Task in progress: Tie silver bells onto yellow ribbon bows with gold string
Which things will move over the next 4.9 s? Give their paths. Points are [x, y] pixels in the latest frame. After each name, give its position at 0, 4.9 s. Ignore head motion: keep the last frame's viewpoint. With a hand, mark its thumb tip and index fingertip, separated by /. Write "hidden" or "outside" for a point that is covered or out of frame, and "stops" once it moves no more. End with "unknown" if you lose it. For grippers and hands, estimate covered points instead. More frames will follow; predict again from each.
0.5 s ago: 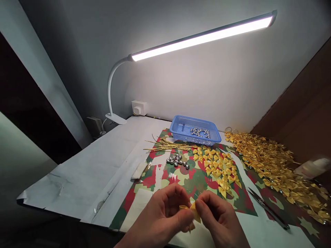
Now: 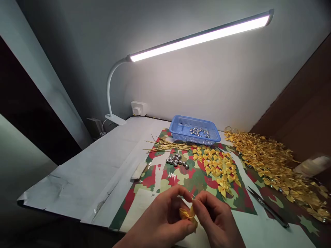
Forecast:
left hand: [202, 226]/[194, 210] [194, 213]/[187, 217]
right hand: [193, 198]/[193, 216] [191, 213]/[187, 226]

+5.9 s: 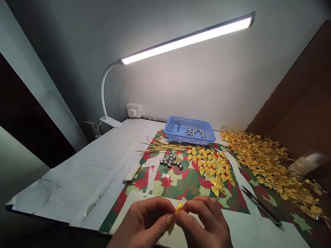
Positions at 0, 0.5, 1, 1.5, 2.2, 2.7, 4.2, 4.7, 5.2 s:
yellow ribbon bow: [177, 211] [174, 199] [179, 202] [180, 201] [180, 201] [180, 201] [180, 201] [177, 203] [179, 199]
small silver bell: hidden hidden hidden hidden [184, 198] [176, 208] [174, 207] [175, 210] [178, 210]
left hand: [180, 213]/[179, 222] [170, 199]/[173, 204] [173, 192]/[177, 201] [188, 169]/[187, 167] [191, 197]/[184, 197] [179, 209]/[177, 206] [173, 209]/[178, 202] [169, 199]/[173, 200] [176, 197]/[175, 204]

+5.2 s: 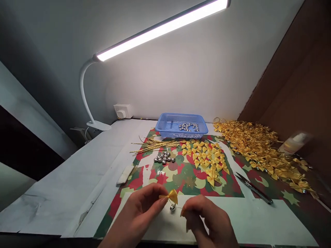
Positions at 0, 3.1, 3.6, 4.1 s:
yellow ribbon bow: [171, 196] [174, 206] [175, 205] [178, 209]
small silver bell: [173, 207] [180, 222] [173, 221] [175, 230]
right hand: [187, 208]/[182, 218] [186, 210]/[178, 219] [182, 211]/[173, 217] [182, 205]/[179, 207]

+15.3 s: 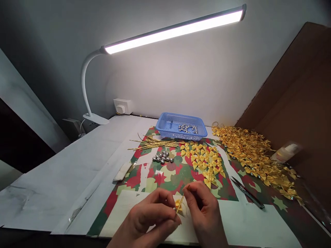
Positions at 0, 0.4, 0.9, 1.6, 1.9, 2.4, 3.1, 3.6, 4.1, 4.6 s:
piece of gold string: [180, 204] [178, 210] [176, 209] [172, 208] [170, 205] [170, 207] [181, 198] [181, 196] [181, 195] [175, 198]
needle with yellow thread: [186, 191] hidden hidden [183, 198] [187, 198] [196, 194] [196, 194] [212, 192] [221, 188] [196, 194]
right hand: [185, 190]/[184, 200] [186, 209]/[177, 200] [180, 214]/[170, 200] [189, 203]/[178, 184] [200, 195]/[187, 187] [206, 196]/[192, 188] [200, 180]/[196, 183] [217, 191]/[212, 190] [228, 185]/[226, 190] [198, 186]/[199, 194]

